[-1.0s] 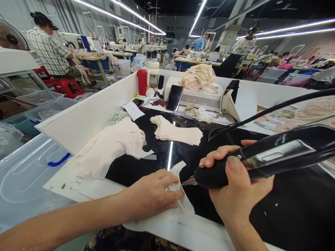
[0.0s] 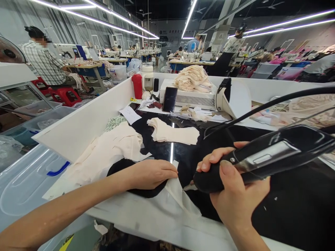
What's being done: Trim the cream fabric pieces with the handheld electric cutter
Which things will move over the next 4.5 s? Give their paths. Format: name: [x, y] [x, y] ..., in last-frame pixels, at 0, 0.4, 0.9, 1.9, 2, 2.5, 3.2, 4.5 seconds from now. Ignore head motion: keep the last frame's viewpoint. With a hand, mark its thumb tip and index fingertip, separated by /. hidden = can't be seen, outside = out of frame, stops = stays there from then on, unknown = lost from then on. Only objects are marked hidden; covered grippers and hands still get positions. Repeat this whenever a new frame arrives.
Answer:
black handheld electric cutter: [261, 160] [261, 158] [260, 158] [258, 159] [258, 158] [252, 154] [244, 143] [233, 138]
left hand: [168, 176]/[178, 180] [168, 179]/[175, 182] [170, 185]/[176, 184] [171, 199]/[180, 190] [172, 200]/[180, 190] [174, 201]/[182, 192] [174, 202]/[183, 191] [171, 186]/[181, 180]
right hand: [216, 156]/[235, 147] [218, 155]/[235, 148] [216, 155]/[235, 147] [217, 155]/[236, 146] [218, 154]/[238, 146] [212, 149]/[235, 142] [209, 140]/[230, 134] [206, 134]/[222, 131]

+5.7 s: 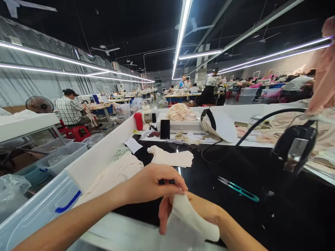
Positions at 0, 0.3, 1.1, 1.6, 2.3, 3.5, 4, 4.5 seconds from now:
cream fabric piece: [186, 222] [179, 197] [168, 156] [170, 158] stops
left hand: [183, 191]/[186, 196] [154, 177]/[153, 179] [154, 147]/[157, 148] [164, 151]/[169, 149] [167, 164]/[168, 155] [118, 160]/[119, 164] [131, 165]/[129, 165] [128, 155]/[128, 161]
right hand: [167, 200]/[165, 219] [175, 185]/[182, 191] [181, 158]/[182, 158] [182, 161]/[182, 160] [181, 160]/[174, 153] [175, 172]/[172, 163] [172, 183]/[168, 173] [168, 180]/[165, 172]

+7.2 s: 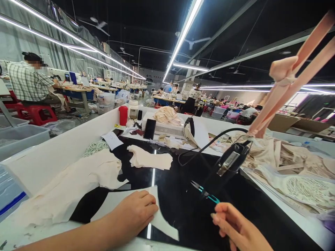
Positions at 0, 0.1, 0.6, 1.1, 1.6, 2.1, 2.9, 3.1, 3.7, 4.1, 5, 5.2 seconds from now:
black handheld electric cutter: [229, 164] [229, 164] [218, 164] [203, 161] [193, 158] [191, 159] [192, 160] [192, 160] [193, 160] [192, 160] [186, 160] [186, 160]
left hand: [151, 213]/[154, 217] [151, 213]/[156, 218] [150, 219]/[158, 224] [155, 229]/[163, 230] [160, 217]/[164, 223] [162, 216]/[165, 222] [166, 217]/[165, 219] [165, 219]/[164, 220] [165, 217]/[164, 218] [164, 218]/[163, 220] [164, 218]/[165, 216] [164, 219]/[165, 217]

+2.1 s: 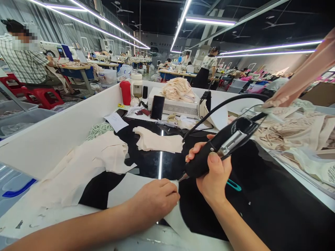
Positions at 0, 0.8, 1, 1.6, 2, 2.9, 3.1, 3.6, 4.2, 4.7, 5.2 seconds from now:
black handheld electric cutter: [221, 147] [220, 147] [221, 147] [222, 147] [221, 147] [213, 148] [213, 148] [215, 147] [266, 171] [281, 190] [276, 190]
cream fabric piece: [148, 193] [147, 194] [147, 194] [147, 194] [147, 194] [147, 194] [147, 195] [148, 194] [143, 187] stops
left hand: [172, 197]/[176, 202] [177, 200]/[176, 201] [175, 200]/[174, 200] [176, 199]/[175, 198] [174, 199]/[173, 200] [174, 199]/[175, 197] [175, 199]/[175, 197] [174, 199]/[175, 198] [178, 203]/[181, 200] [180, 225]/[182, 216] [181, 224]/[183, 216]
right hand: [207, 150]/[209, 139] [205, 151]/[209, 140] [205, 151]/[209, 141] [210, 150]/[211, 143] [205, 150]/[208, 145] [200, 151]/[204, 144] [199, 150]/[203, 145] [199, 150]/[204, 143] [231, 170]/[239, 159] [244, 192]/[246, 171] [238, 190]/[242, 171]

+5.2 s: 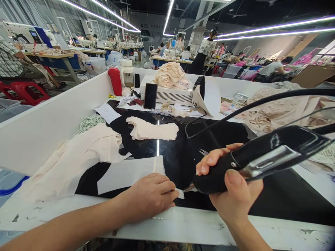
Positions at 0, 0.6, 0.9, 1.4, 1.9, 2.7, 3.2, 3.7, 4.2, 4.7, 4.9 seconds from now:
black handheld electric cutter: [256, 160] [261, 166] [266, 169] [253, 173] [249, 173] [245, 159] [248, 160] [246, 160] [250, 161] [244, 164] [250, 167]
left hand: [175, 202]/[177, 196] [174, 201]/[177, 195] [172, 191]/[172, 195] [173, 188]/[171, 194] [171, 186]/[168, 194] [174, 188]/[172, 195] [172, 188]/[171, 195] [173, 188]/[172, 196] [171, 187]/[169, 194] stops
right hand: [224, 166]/[229, 149] [226, 170]/[230, 155] [232, 174]/[235, 156] [235, 175]/[238, 156] [233, 170]/[241, 154] [213, 158]/[225, 146] [219, 160]/[230, 147] [217, 159]/[229, 148] [220, 160]/[232, 149] [214, 164]/[224, 151] [225, 167]/[233, 153]

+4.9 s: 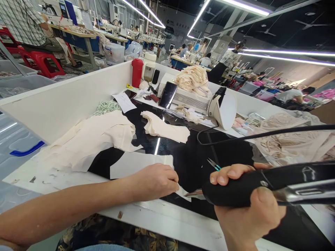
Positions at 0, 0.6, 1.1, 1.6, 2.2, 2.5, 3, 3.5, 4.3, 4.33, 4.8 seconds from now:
black handheld electric cutter: [275, 185] [279, 183] [260, 156] [251, 153] [236, 147] [229, 145] [221, 145] [234, 146] [234, 153] [234, 152] [238, 158]
cream fabric piece: [147, 167] [146, 167] [164, 173] [159, 178] [152, 177] stops
left hand: [174, 185]/[171, 191] [176, 184]/[175, 188] [165, 173]/[167, 178] [170, 175]/[177, 172] [166, 177]/[169, 169] [165, 177]/[169, 169] [164, 177]/[172, 170] [164, 176]/[168, 170] [167, 179]/[171, 172] stops
right hand: [249, 179]/[254, 168] [244, 176]/[253, 167] [237, 149]/[247, 149] [233, 147]/[236, 149] [216, 143]/[224, 146] [211, 141]/[218, 143] [204, 142]/[212, 142] [216, 140]/[223, 143] [213, 148]/[221, 148] [213, 148]/[221, 148] [213, 154]/[223, 151]

